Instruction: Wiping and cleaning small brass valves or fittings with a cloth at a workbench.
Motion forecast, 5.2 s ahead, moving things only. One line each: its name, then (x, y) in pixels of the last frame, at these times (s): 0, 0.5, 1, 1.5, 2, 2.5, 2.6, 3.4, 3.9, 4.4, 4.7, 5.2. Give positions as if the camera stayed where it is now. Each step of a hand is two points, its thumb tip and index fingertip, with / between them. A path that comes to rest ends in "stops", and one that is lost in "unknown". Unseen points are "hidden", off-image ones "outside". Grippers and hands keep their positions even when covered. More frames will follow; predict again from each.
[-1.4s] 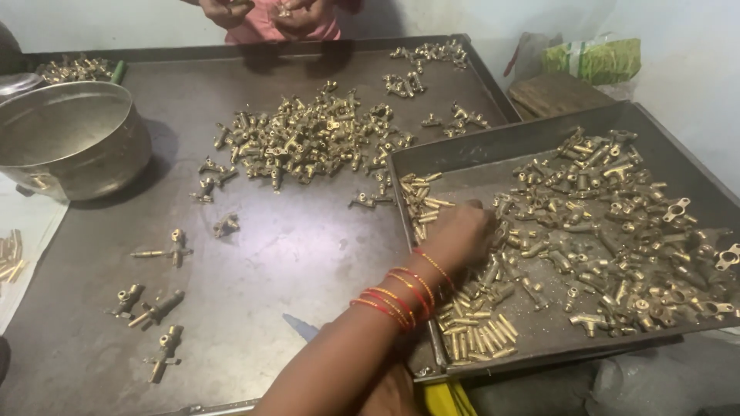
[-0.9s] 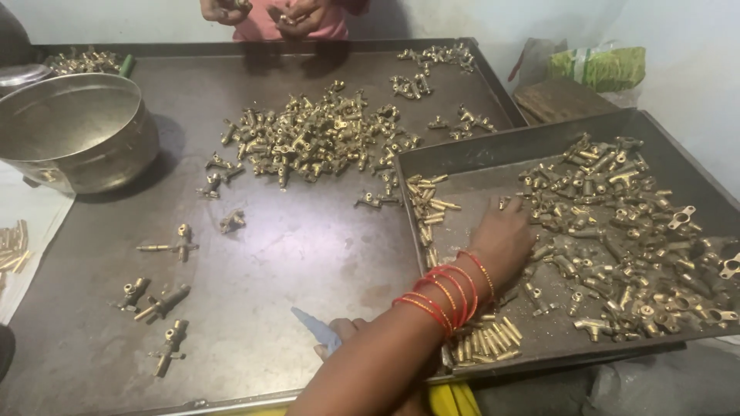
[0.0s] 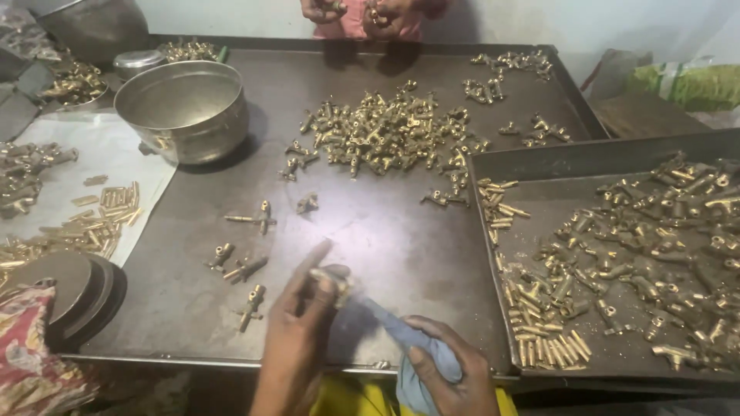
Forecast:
blue cloth: (419, 356) (405, 372) (392, 388) (621, 313) (615, 312) (626, 315) (633, 312) (436, 339) (404, 371) (407, 378) (396, 382) (361, 391)
brass valve body: (333, 285) hidden hidden hidden hidden (461, 299) (445, 324) outside (367, 385) (349, 353) (348, 370) (326, 377)
small brass pin: hidden hidden hidden hidden hidden (489, 285) (488, 303) hidden hidden hidden hidden hidden
left hand: (332, 281)/(331, 250) (379, 306)/(396, 291) (357, 324)/(366, 284) (412, 317)/(443, 273) (522, 262)/(515, 263) (498, 288)/(504, 275) (478, 313)/(482, 299) (412, 390)/(401, 402) (367, 363)/(369, 367) (338, 324)/(343, 295) (329, 335)/(332, 309) (299, 337)/(309, 314)

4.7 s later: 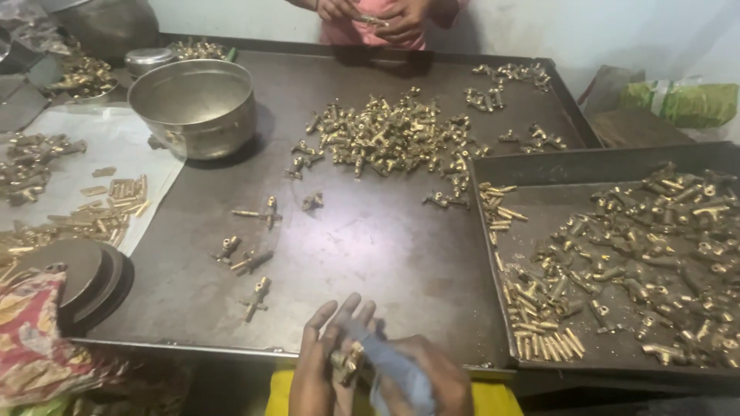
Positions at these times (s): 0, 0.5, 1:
blue cloth: (397, 371) (362, 380) (363, 336)
brass valve body: (348, 362) (326, 369) hidden
left hand: (330, 328)/(333, 303) (300, 329)/(310, 308) (322, 326)/(333, 304)
right hand: (376, 376)/(371, 357) (364, 375)/(362, 370) (345, 356)/(351, 340)

